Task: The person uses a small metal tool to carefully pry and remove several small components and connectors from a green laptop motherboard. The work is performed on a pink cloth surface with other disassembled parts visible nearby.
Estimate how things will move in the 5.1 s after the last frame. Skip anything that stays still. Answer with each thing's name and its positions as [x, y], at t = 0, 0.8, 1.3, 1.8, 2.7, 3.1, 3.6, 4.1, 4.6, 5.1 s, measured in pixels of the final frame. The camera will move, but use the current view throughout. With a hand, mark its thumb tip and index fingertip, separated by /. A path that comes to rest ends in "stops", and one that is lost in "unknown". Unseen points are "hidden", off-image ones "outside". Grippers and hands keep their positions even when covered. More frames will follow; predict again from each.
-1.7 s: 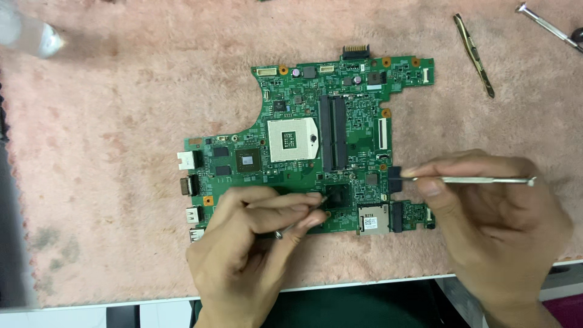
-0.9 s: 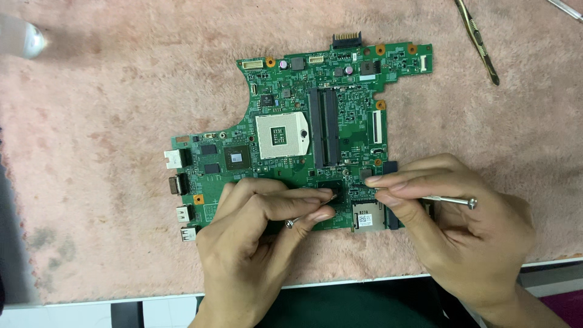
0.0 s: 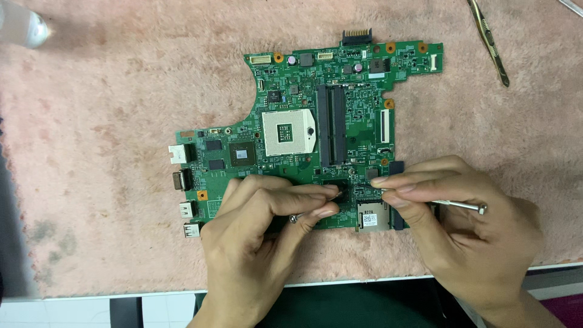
silver precision screwdriver: [426, 199] [424, 193] [422, 190] [422, 191] [423, 193] [421, 192] [435, 188] [427, 193] [425, 195] [429, 192]

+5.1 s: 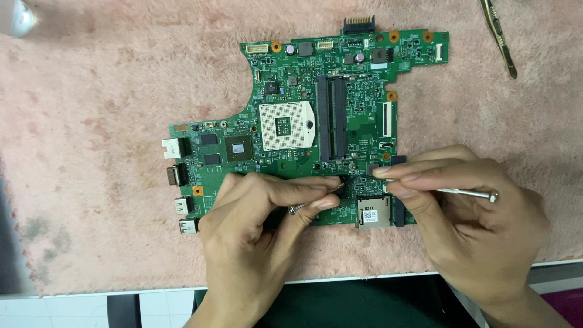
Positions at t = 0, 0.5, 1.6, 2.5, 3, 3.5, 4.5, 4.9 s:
silver precision screwdriver: [432, 188] [431, 187] [428, 186] [428, 186] [444, 177] [438, 174] [385, 144] [381, 137]
left hand: [328, 197]/[326, 198] [327, 196]/[326, 199] [325, 196]/[324, 199] [326, 194]/[322, 197] [341, 211]/[329, 209] [372, 242]/[357, 259] [370, 276]/[358, 280] [384, 276]/[361, 293]
right hand: [396, 180]/[414, 178] [395, 181]/[413, 182] [392, 177]/[410, 178] [392, 177]/[409, 180] [404, 177]/[424, 174] [406, 175]/[411, 157] [377, 164]/[366, 166] [377, 160]/[351, 130]

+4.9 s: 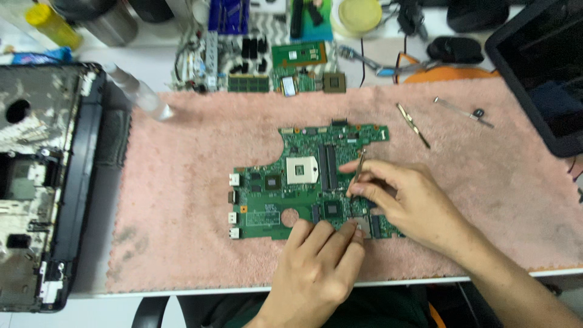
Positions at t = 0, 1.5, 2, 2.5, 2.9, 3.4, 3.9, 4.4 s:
silver precision screwdriver: [357, 174] [380, 179] [394, 192] [424, 198] [453, 206] [448, 227] [441, 229] [446, 223]
silver precision screwdriver: hidden hidden hidden hidden [332, 261] [384, 243] [384, 242] [399, 254]
right hand: [356, 186]/[341, 172] [370, 195]/[369, 194] [382, 207]/[385, 201] [403, 204]/[407, 197] [432, 208]/[436, 203] [425, 230]/[433, 222] [418, 229]/[428, 226] [427, 228]/[431, 218]

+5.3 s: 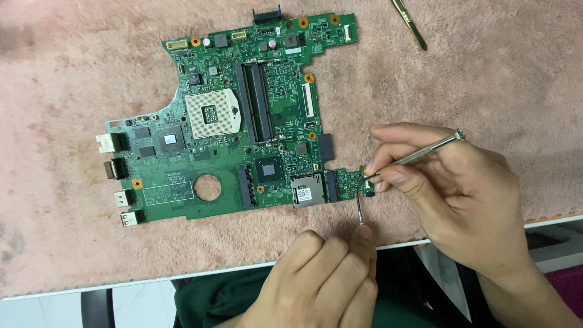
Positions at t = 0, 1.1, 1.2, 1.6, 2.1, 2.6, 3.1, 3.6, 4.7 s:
silver precision screwdriver: [414, 157] [418, 151] [416, 153] [410, 154] [405, 156] [418, 149] [413, 161] [368, 62] [338, 73]
silver precision screwdriver: [362, 226] [353, 229] [349, 227] [359, 217] [360, 217] [359, 228] [234, 220] hidden [134, 70]
left hand: [367, 233]/[355, 277] [362, 241]/[351, 255] [355, 237]/[346, 251] [369, 232]/[350, 256] [372, 232]/[351, 259] [365, 239]/[360, 248] [242, 229]/[249, 210] [168, 140]/[126, 163] [145, 95]/[111, 54]
right hand: [385, 172]/[379, 135] [389, 165]/[396, 148] [389, 165]/[397, 150] [385, 166]/[389, 152] [381, 169]/[380, 155] [390, 160]/[394, 150] [386, 165]/[403, 157] [330, 79]/[322, 54] [317, 82]/[302, 68]

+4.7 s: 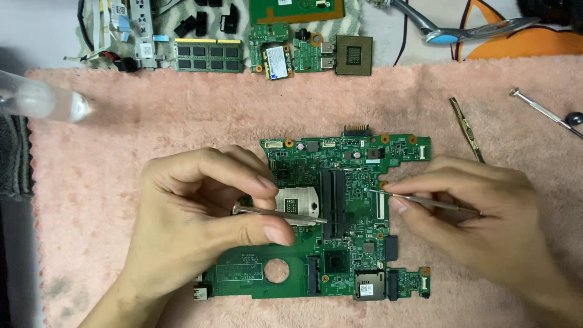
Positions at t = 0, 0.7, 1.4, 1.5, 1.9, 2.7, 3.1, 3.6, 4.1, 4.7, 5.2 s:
silver precision screwdriver: [424, 201] [431, 146] [413, 157] [412, 158] [406, 158] [398, 158] [394, 160] [381, 161] [394, 155] [393, 166] [392, 169]
silver precision screwdriver: [280, 214] [267, 205] hidden hidden hidden [365, 221] [364, 219] [362, 219] [364, 226] hidden hidden
left hand: [287, 237]/[263, 199] [284, 216]/[260, 207] [373, 275]/[385, 259] [371, 266]/[383, 254] [387, 271]/[372, 272] [386, 262]/[372, 265] [385, 268]/[368, 271] [383, 261]/[366, 266] [386, 272]/[363, 286] [379, 266]/[363, 276] [377, 266]/[364, 270]
right hand: [400, 200]/[390, 189] [410, 159]/[402, 151] [394, 169]/[397, 157] [390, 170]/[395, 158] [388, 170]/[390, 157] [382, 170]/[384, 153] [379, 171]/[380, 155] [360, 172]/[362, 151] [372, 171]/[376, 146] [373, 175]/[379, 161] [370, 178]/[381, 167]

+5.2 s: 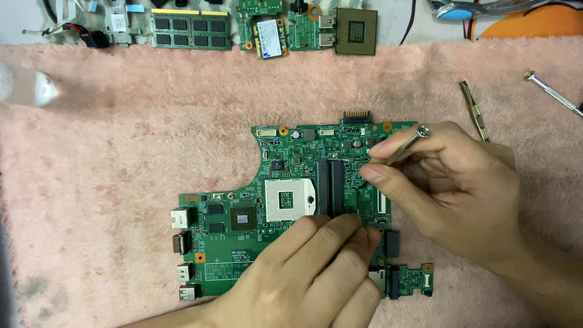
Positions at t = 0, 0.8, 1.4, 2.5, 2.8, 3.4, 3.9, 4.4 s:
silver precision screwdriver: hidden hidden hidden [351, 210] [351, 209] [350, 207] [352, 210] [350, 197]
left hand: [378, 263]/[363, 266] [378, 263]/[360, 270] [377, 259]/[358, 267] [373, 260]/[349, 273] [373, 253]/[350, 268] [372, 256]/[349, 268] [374, 253]/[349, 273] [367, 248]/[346, 264]

